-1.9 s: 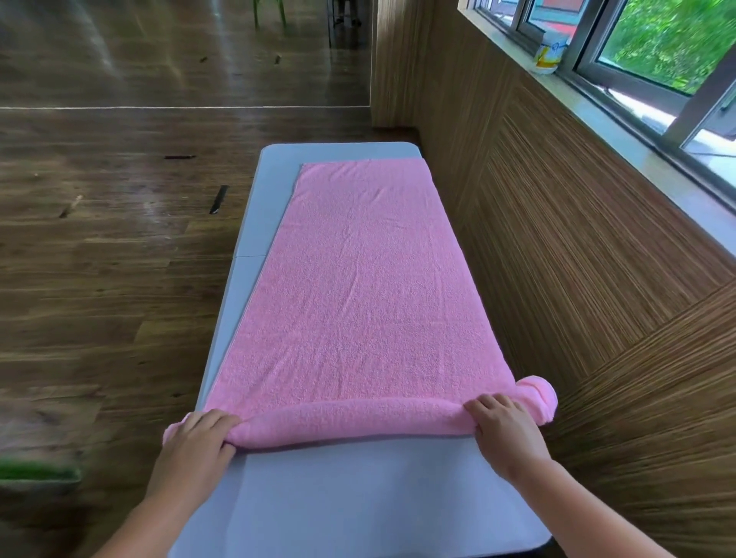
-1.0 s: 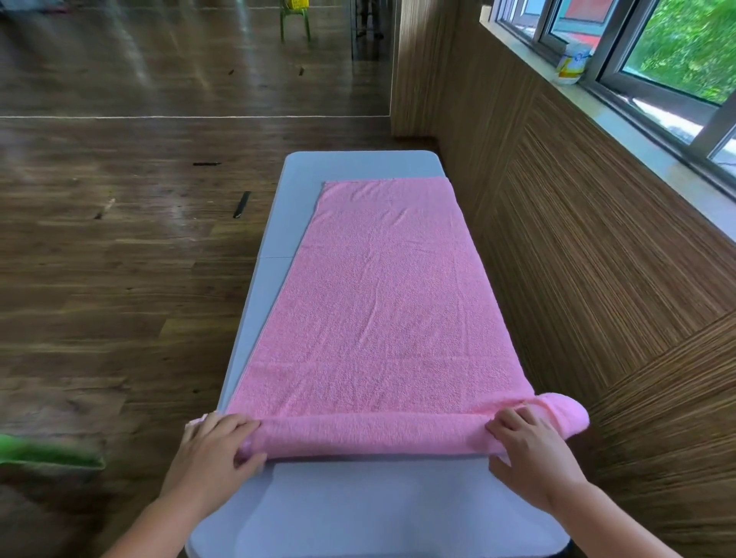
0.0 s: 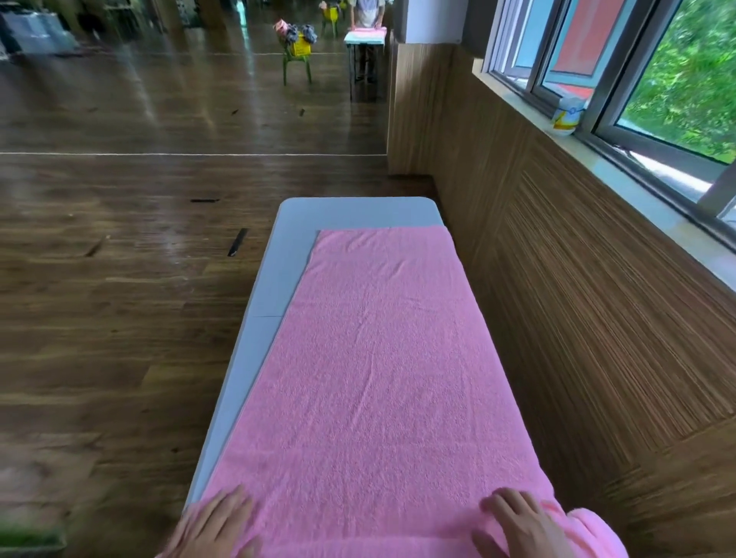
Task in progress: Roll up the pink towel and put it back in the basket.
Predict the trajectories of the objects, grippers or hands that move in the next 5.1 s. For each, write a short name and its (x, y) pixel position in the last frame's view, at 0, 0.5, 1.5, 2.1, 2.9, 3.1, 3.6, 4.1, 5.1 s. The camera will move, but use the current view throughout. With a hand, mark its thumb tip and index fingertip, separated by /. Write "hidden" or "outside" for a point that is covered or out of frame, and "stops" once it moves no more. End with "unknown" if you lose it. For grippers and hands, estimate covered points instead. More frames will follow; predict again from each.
pink towel: (382, 403) (383, 367) (377, 354) (365, 365) (367, 422) (357, 448) (362, 476) (375, 445) (365, 425)
left hand: (258, 555)/(258, 520) (311, 395)/(300, 363) (316, 336)/(305, 312) (288, 342)/(271, 316) outside outside outside outside outside/(241, 553)
right hand: outside/(481, 552) (448, 403)/(466, 369) (440, 367)/(459, 344) (411, 363)/(430, 333) outside outside outside outside outside

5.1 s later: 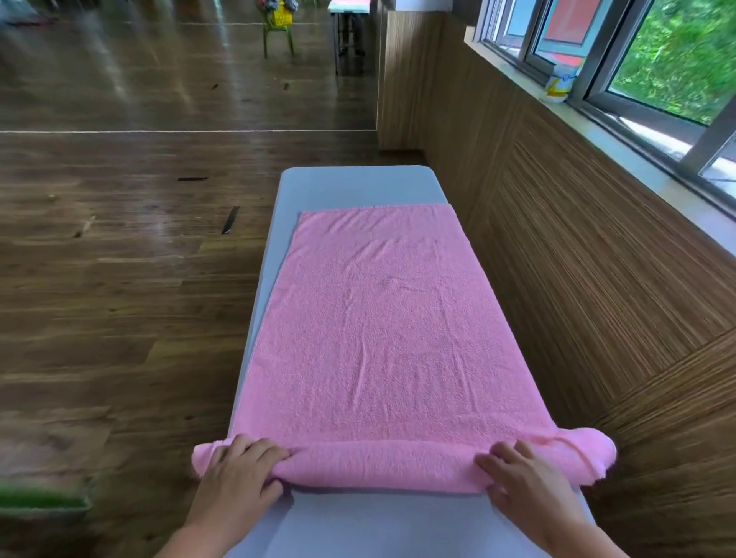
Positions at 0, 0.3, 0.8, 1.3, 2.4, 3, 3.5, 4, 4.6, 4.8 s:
pink towel: (389, 362) (393, 363) (394, 362) (395, 366) (397, 371) (402, 373) (404, 387) (402, 376) stops
left hand: (274, 498)/(287, 471) (282, 466)/(292, 450) (351, 474)/(350, 469) (348, 471)/(355, 459) (343, 481)/(347, 461) (350, 453)/(358, 448) (352, 469)/(343, 471) (352, 479)/(359, 449) (351, 446)/(360, 435) (369, 465)/(369, 438)
right hand: (498, 510)/(482, 478) (482, 446)/(477, 445) (472, 465)/(476, 467) (484, 487)/(471, 466) (474, 488)/(477, 471) (468, 479)/(457, 458) (459, 448)/(466, 451) (486, 489)/(483, 468) (481, 464)/(478, 453) (482, 485)/(478, 460)

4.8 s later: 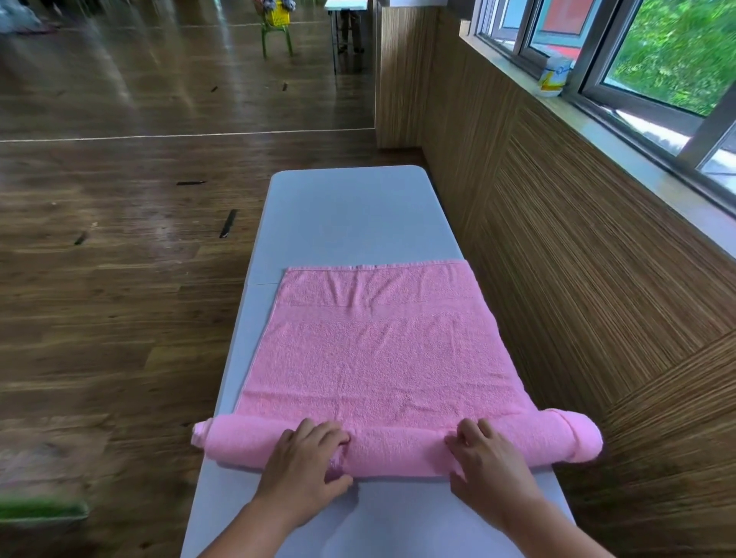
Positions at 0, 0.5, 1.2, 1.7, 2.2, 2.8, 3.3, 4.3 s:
pink towel: (385, 391) (389, 407) (386, 419) (387, 406) (390, 418) (390, 430) (392, 415) (398, 416)
left hand: (346, 482)/(347, 453) (346, 461)/(343, 458) (335, 487)/(333, 478) (338, 502)/(343, 456) (336, 460)/(336, 451) (348, 466)/(339, 463) (356, 473)/(349, 446) (334, 476)/(344, 435)
right hand: (462, 502)/(459, 475) (457, 453)/(453, 452) (451, 462)/(458, 468) (469, 491)/(457, 460) (468, 452)/(462, 449) (448, 448)/(456, 454) (469, 480)/(460, 451) (473, 469)/(465, 446)

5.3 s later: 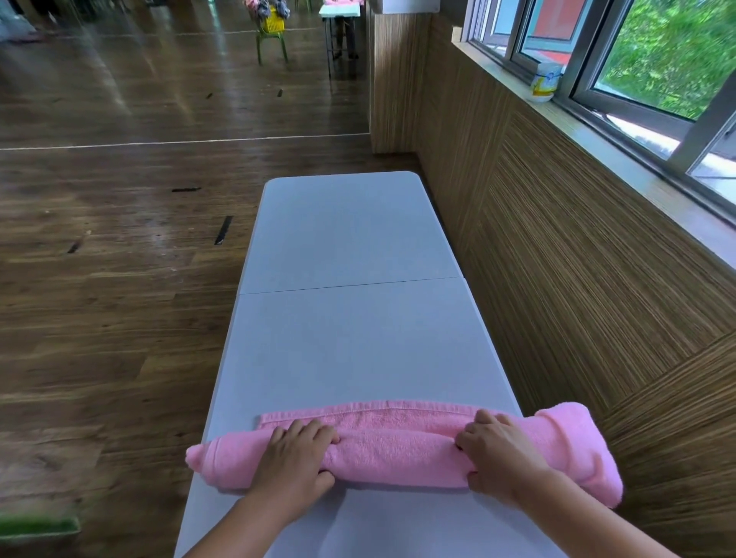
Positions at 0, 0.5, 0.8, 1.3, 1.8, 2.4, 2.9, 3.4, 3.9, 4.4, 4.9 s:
pink towel: (400, 451) (399, 435) (394, 436) (390, 438) (382, 389) (381, 424) (394, 435) (391, 437) (314, 405) (9, 547) outside
left hand: (322, 485)/(335, 452) (317, 427)/(324, 429) (377, 473)/(371, 426) (332, 479)/(340, 424) (301, 400)/(283, 368) (368, 391)/(370, 414) (389, 474)/(388, 382) (368, 468)/(365, 391) (279, 474)/(259, 400) outside unknown
right hand: (479, 492)/(475, 466) (467, 433)/(466, 426) (441, 468)/(436, 413) (518, 455)/(496, 406) (479, 392)/(479, 366) (367, 442)/(408, 388) (411, 461)/(388, 392) (450, 468)/(417, 391) (377, 435)/(320, 372) outside outside

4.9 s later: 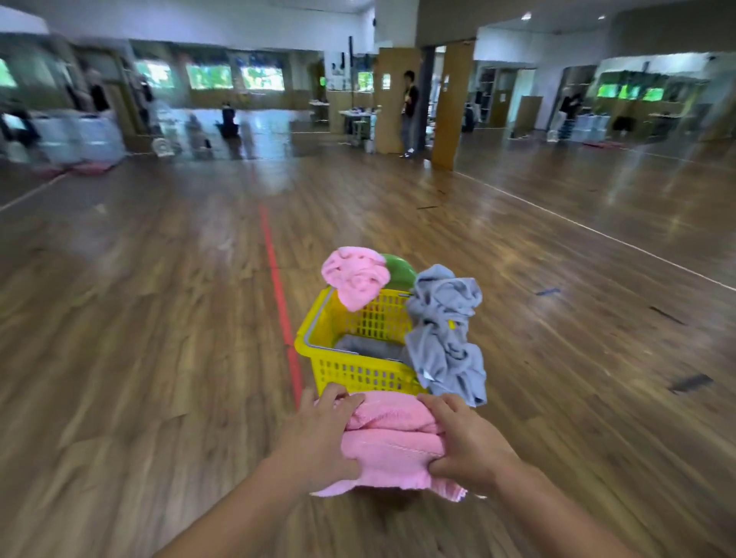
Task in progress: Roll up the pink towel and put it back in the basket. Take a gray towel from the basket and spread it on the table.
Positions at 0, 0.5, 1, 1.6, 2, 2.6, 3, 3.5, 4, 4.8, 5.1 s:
pink towel: (389, 444) (376, 324) (359, 297) (358, 352) (358, 380) (357, 357) (375, 353) (375, 353) (375, 353) (375, 353) hidden
gray towel: (446, 361) (446, 361) (446, 361) (446, 361) (446, 361) (446, 361) (446, 361) (446, 361) (439, 367) (508, 347) (637, 414)
left hand: (358, 465)/(364, 393) (356, 344)/(357, 307) (344, 312)/(349, 287) (344, 352)/(355, 339) (345, 375)/(353, 366) (353, 349)/(353, 341) (375, 304)/(378, 309) (418, 320)/(408, 325) (436, 338)/(433, 334) (503, 317)/(507, 311) (627, 378)/(645, 358)
right hand: (433, 468)/(416, 396) (403, 345)/(392, 308) (381, 316)/(379, 288) (379, 362)/(380, 347) (374, 381)/(377, 376) (376, 358)/(382, 348) (390, 307)/(399, 302) (444, 319)/(460, 324) (439, 336)/(449, 330) (513, 323)/(517, 317) (646, 390)/(654, 388)

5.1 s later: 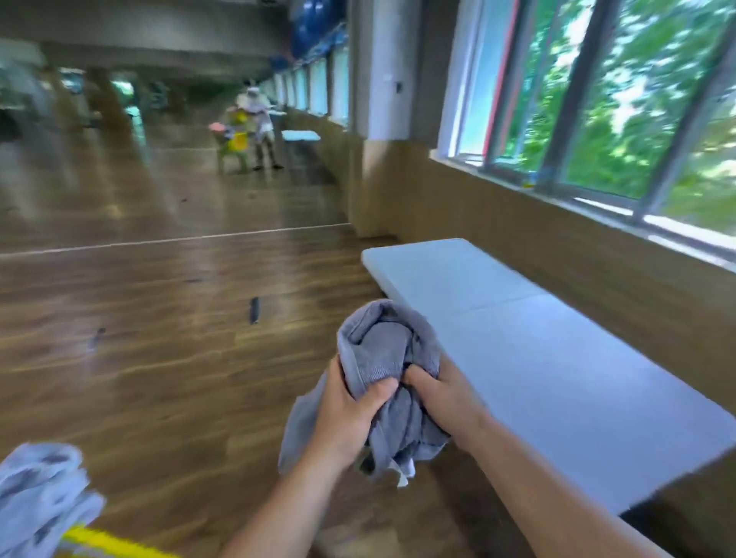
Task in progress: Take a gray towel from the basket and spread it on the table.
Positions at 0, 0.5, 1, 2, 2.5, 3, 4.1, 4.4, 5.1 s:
gray towel: (382, 385) (670, 301) (656, 314) (580, 384) (562, 271) (544, 160) (546, 344) (578, 382) (554, 374)
left hand: (396, 381)/(370, 351) outside/(686, 249) (676, 275)/(671, 260) (548, 373)/(545, 361) unknown
right hand: (407, 375)/(398, 366) outside/(730, 262) (710, 279)/(702, 277) (624, 338)/(638, 333) unknown

